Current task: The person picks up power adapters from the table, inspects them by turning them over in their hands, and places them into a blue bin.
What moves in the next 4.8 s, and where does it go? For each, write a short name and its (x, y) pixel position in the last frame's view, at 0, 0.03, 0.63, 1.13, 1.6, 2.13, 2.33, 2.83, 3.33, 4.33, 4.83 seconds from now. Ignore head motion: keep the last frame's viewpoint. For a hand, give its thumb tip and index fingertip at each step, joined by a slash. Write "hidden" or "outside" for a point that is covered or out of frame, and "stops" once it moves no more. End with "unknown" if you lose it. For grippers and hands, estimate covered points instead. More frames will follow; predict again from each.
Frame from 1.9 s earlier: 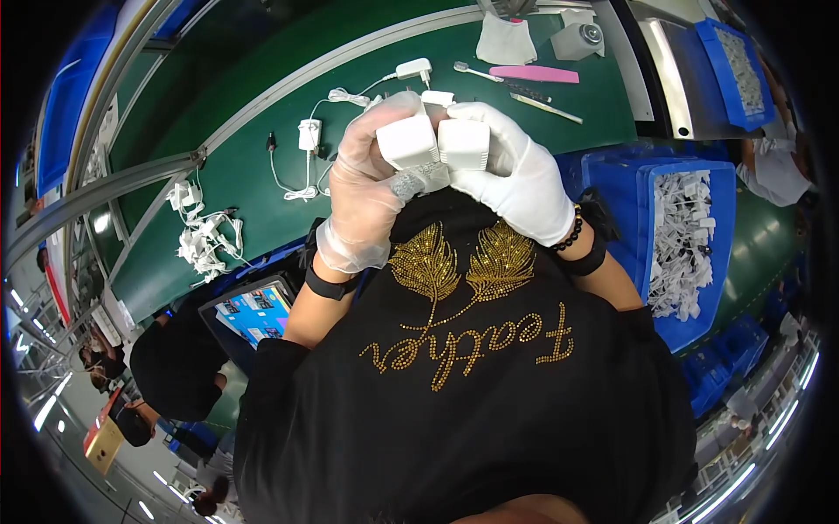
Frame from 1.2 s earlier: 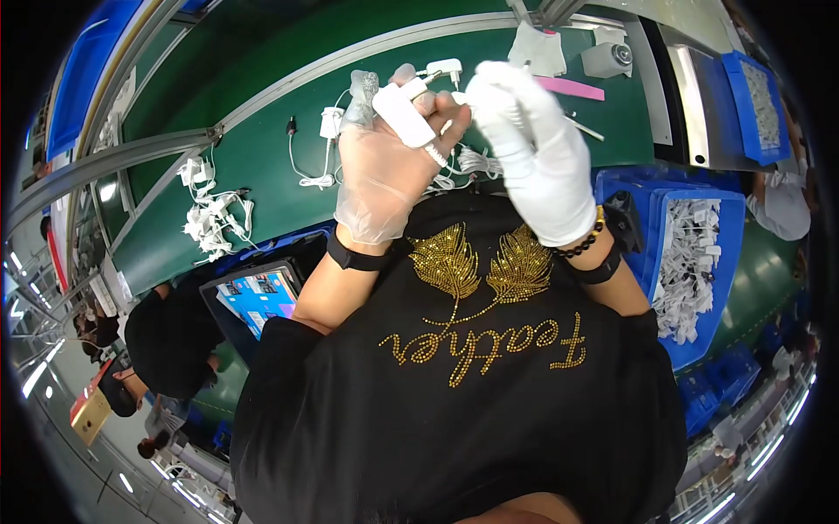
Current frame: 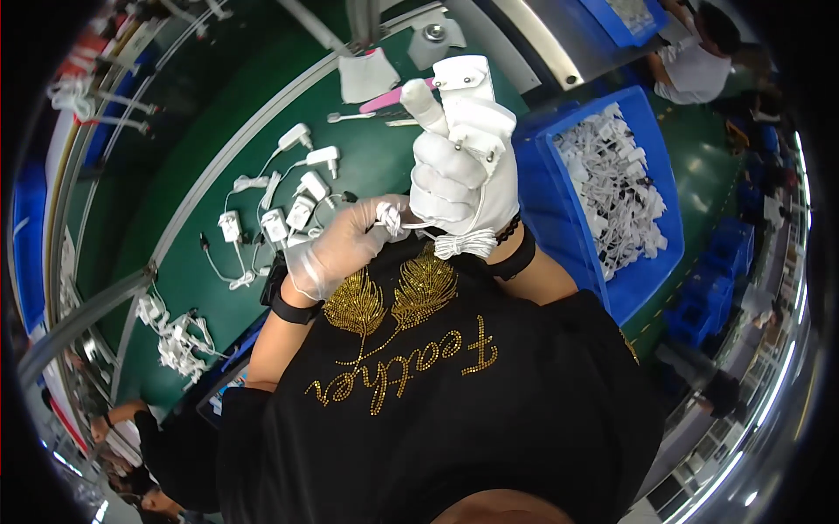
white power adapter: (480, 123) (494, 126) (541, 181) (530, 164) (539, 176) (656, 229) hidden hidden hidden hidden hidden
white power adapter: (464, 79) (479, 80) (507, 130) (507, 117) (568, 149) (662, 217) hidden hidden hidden hidden hidden
white power adapter: (313, 185) (313, 185) (313, 185) (313, 185) (313, 185) (313, 185) (313, 185) (313, 185) (301, 173) (276, 177) (291, 196)
white power adapter: (323, 156) (323, 156) (323, 156) (323, 156) (323, 156) (323, 156) (323, 156) (323, 156) (336, 134) (323, 163) (336, 173)
left hand: (392, 242)/(416, 208) (397, 243)/(422, 208) (486, 120)/(532, 97) (477, 146)/(482, 78) (525, 145)/(524, 104) (449, 170)/(454, 148) (422, 198)/(420, 180) (305, 193)/(293, 185) (318, 178)/(297, 160) (317, 210)/(251, 144) (320, 212)/(272, 172)
right hand: (472, 112)/(401, 83) (484, 115)/(418, 83) (522, 144)/(512, 171) (523, 129)/(513, 156) (590, 158)/(541, 144) (655, 234)/(668, 207) (606, 257)/(602, 240) (435, 151)/(428, 130) (338, 139)/(342, 139) (325, 202)/(317, 124) (337, 210)/(323, 137)

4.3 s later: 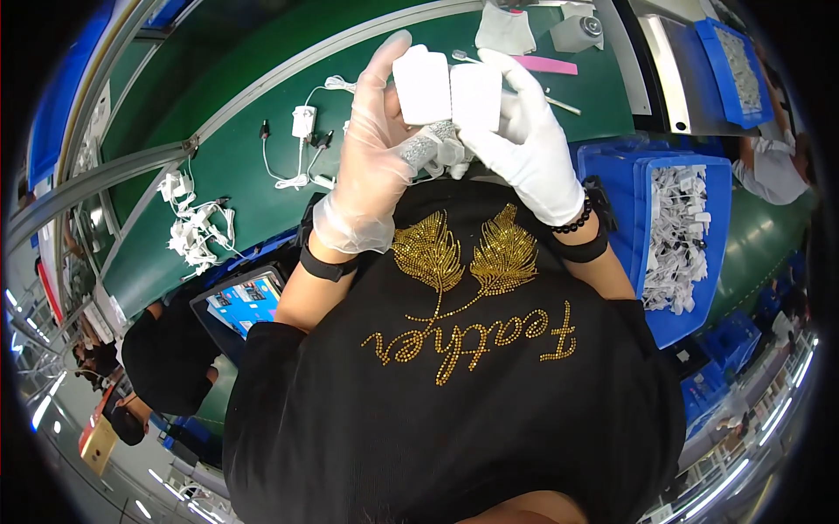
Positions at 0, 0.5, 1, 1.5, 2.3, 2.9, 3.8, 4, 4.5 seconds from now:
white power adapter: (422, 86) (429, 112) (412, 108) (532, 87) (695, 191) hidden hidden hidden hidden
white power adapter: (476, 96) (486, 112) (487, 100) (578, 81) (726, 205) hidden hidden hidden hidden
white power adapter: hidden hidden hidden hidden hidden hidden (379, 167) (361, 172) (293, 176)
white power adapter: hidden hidden hidden hidden hidden hidden (383, 138) (401, 117) (421, 83)
left hand: (453, 139)/(403, 40) (452, 143)/(418, 78) (357, 75)/(413, 65) (496, 162)/(454, 54) (502, 163)/(522, 139) (430, 145)/(443, 126) (391, 177)/(360, 157) (377, 182)/(348, 167) (317, 186)/(275, 154)
right hand: (465, 135)/(479, 55) (470, 149)/(485, 71) (473, 135)/(495, 56) (613, 90)/(549, 29) (741, 201)/(714, 145) (677, 295)/(690, 279) (385, 134)/(383, 130) (407, 123)/(404, 116) (355, 110)/(359, 78)

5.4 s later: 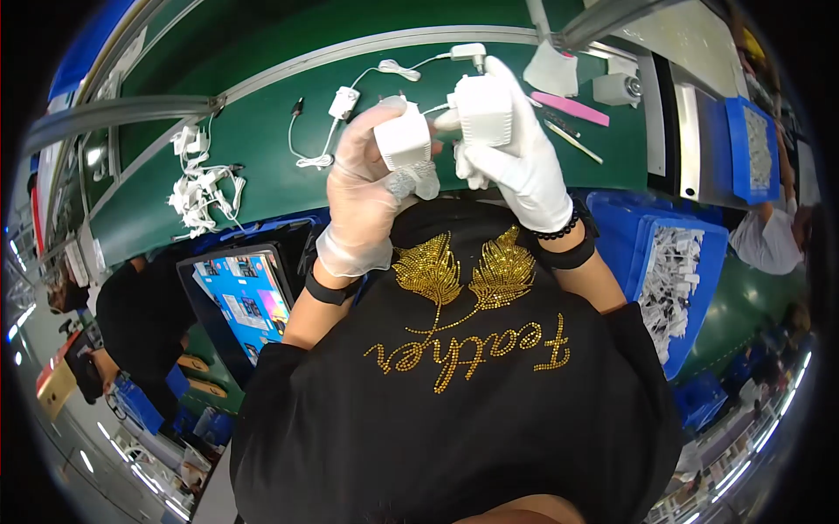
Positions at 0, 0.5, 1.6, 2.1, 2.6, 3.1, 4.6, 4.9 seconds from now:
white power adapter: (402, 136) (434, 127) (510, 128) (642, 178) (687, 239) hidden hidden hidden
white power adapter: (484, 110) (502, 134) (530, 128) (667, 169) (703, 210) hidden hidden hidden
white power adapter: (468, 52) (468, 52) (468, 52) (459, 53) outside (531, 89) (410, 116) (465, 132)
white power adapter: (388, 130) (388, 130) (388, 130) (388, 130) (388, 130) (388, 130) (504, 125) (569, 145)
left hand: (430, 171)/(397, 105) (462, 167)/(432, 87) (515, 141)/(517, 91) (457, 68)/(456, 44) (434, 6)/outside (543, 106)/(542, 69) (430, 151)/(396, 74) (485, 175)/(460, 88)
right hand: (471, 147)/(484, 70) (497, 164)/(507, 97) (509, 150)/(542, 95) (666, 167)/(623, 113) (691, 220)/(680, 176) (734, 385)/(750, 363) (513, 143)/(525, 104) (567, 186)/(559, 119)

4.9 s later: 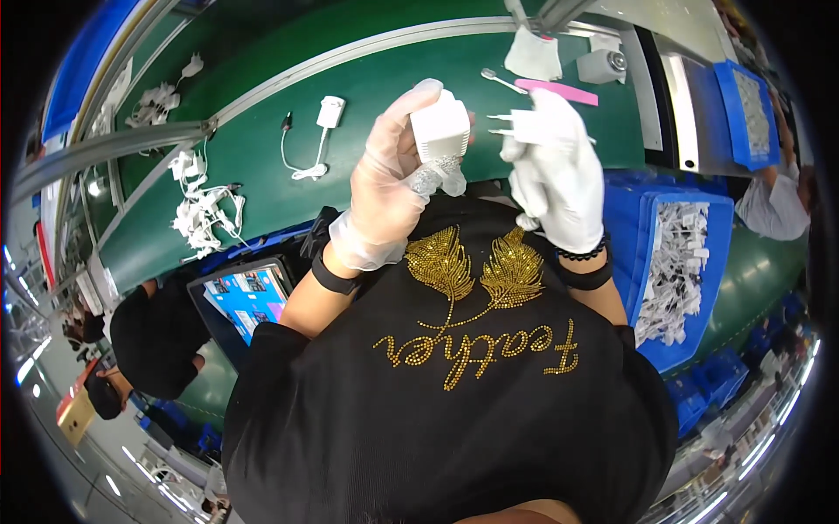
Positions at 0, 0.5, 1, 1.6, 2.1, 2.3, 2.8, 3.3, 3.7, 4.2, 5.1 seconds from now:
white power adapter: (440, 128) (458, 122) (468, 138) (473, 135) (477, 137) (463, 132) (455, 118) (590, 137) (667, 193) (673, 224) hidden
white power adapter: (537, 127) (511, 134) (520, 147) (532, 144) (536, 140) (543, 126) (483, 115) (623, 125) (681, 163) (704, 228) hidden
white power adapter: (330, 113) (330, 113) (330, 113) (330, 113) (330, 113) (330, 113) (330, 113) (330, 114) (373, 87) (491, 122) (575, 129)
left hand: (464, 169)/(429, 86) (474, 162)/(453, 86) (482, 177)/(473, 110) (509, 172)/(481, 108) (515, 169)/(484, 108) (467, 132)/(464, 101) (428, 96)/(459, 83) (346, 117)/(316, 94) (371, 86)/(367, 71) (494, 121)/(500, 105) (576, 178)/(577, 103)
right hand: (546, 170)/(533, 102) (492, 167)/(513, 94) (491, 176)/(507, 117) (518, 175)/(514, 114) (557, 131)/(531, 98) (529, 140)/(521, 101) (455, 148)/(478, 80) (612, 115)/(555, 84) (661, 169)/(636, 121) (699, 216)/(672, 181) (655, 277)/(668, 261)

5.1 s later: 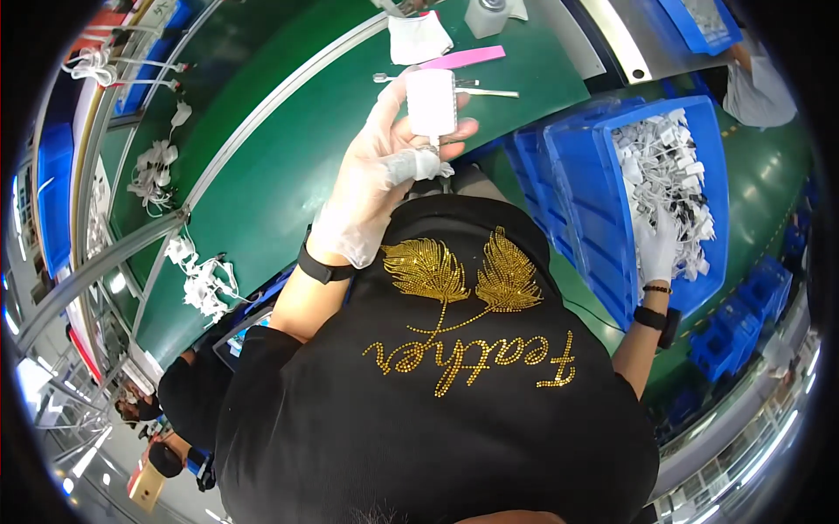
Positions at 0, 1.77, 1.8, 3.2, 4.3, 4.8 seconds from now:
white power adapter: (431, 102) (383, 150) (386, 150) (350, 149) (532, 124) (536, 157)
bunch of white power adapters: (153, 173) (153, 173) (153, 173) (187, 125) (309, 133) (302, 129)
left hand: (441, 156)/(428, 73) (405, 190)/(376, 121) (406, 191)/(378, 121) (207, 146)/(174, 153) (323, 185)/(298, 171) (385, 152)/(398, 125)
right hand: (646, 217)/(656, 194) (368, 124)/(373, 113) (372, 119)/(376, 110) (369, 134)/(382, 108) (550, 125)/(546, 87) (530, 180)/(536, 113)

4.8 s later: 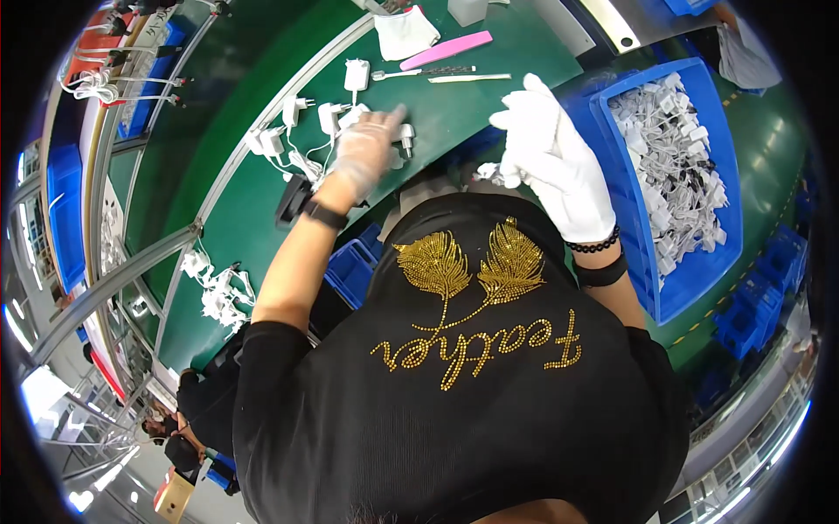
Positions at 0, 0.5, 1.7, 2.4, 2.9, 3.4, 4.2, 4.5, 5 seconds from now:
white power adapter: (530, 121) (489, 110) (381, 127) (325, 143) (367, 69) (356, 71) (366, 59) (346, 81) (347, 75)
white power adapter: hidden (161, 142) (308, 161) (302, 159) (349, 101) (370, 103) (359, 84) (341, 107) (337, 100)
white power adapter: hidden hidden hidden hidden hidden hidden (297, 148) (304, 134) (133, 263)
left hand: (389, 145)/(399, 118) (177, 110)/(147, 103) (338, 181)/(297, 127) (261, 158)/(289, 130) (355, 179)/(327, 137) (307, 165)/(305, 138) (317, 184)/(302, 166) (321, 137)/(298, 132) (124, 289)/(117, 242)
right hand: (528, 146)/(528, 86) (487, 138)/(480, 81) (368, 158)/(381, 83) (325, 175)/(310, 109) (374, 39)/(322, 60) (352, 83)/(292, 89) (380, 69)/(356, 71) (334, 135)/(319, 121) (337, 103)/(334, 77)

